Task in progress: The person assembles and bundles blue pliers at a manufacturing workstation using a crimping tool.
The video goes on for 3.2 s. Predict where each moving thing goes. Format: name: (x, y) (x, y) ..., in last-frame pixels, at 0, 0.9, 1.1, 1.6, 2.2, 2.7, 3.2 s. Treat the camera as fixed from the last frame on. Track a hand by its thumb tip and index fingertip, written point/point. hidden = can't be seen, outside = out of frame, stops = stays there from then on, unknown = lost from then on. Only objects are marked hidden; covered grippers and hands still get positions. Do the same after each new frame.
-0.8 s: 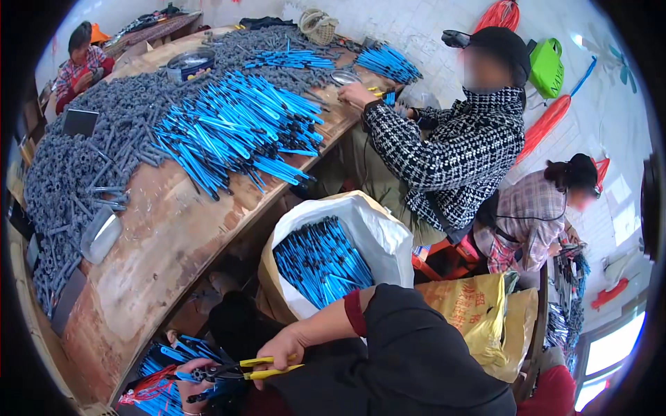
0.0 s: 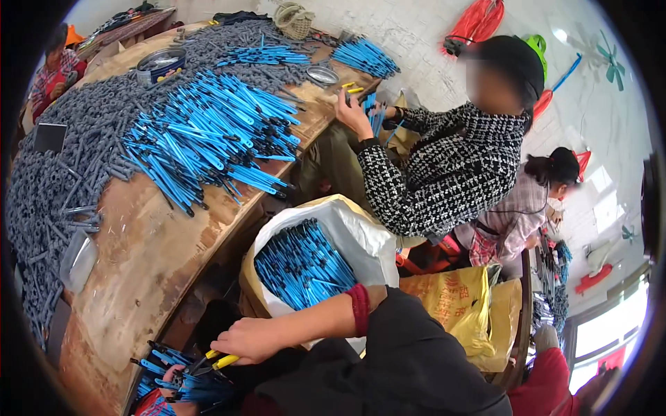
yellow-handled pliers: (210, 364) (217, 370) (215, 373) (213, 376) (219, 380) (230, 378) (236, 385)
bunch of blue plastic pieces with black tips: (182, 378) (194, 380) (194, 384) (193, 389) (193, 392) (198, 390) (201, 396)
left hand: (185, 375)/(177, 367) (204, 381)/(193, 371) (205, 385)/(193, 374) (205, 392)/(193, 380) (209, 396)/(199, 382) (224, 397)/(207, 380) (229, 408)/(208, 391)
right hand: (239, 363)/(216, 349) (253, 358)/(217, 347) (247, 358)/(214, 349) (242, 361)/(209, 351) (253, 364)/(216, 353) (248, 369)/(225, 363) (261, 372)/(223, 374)

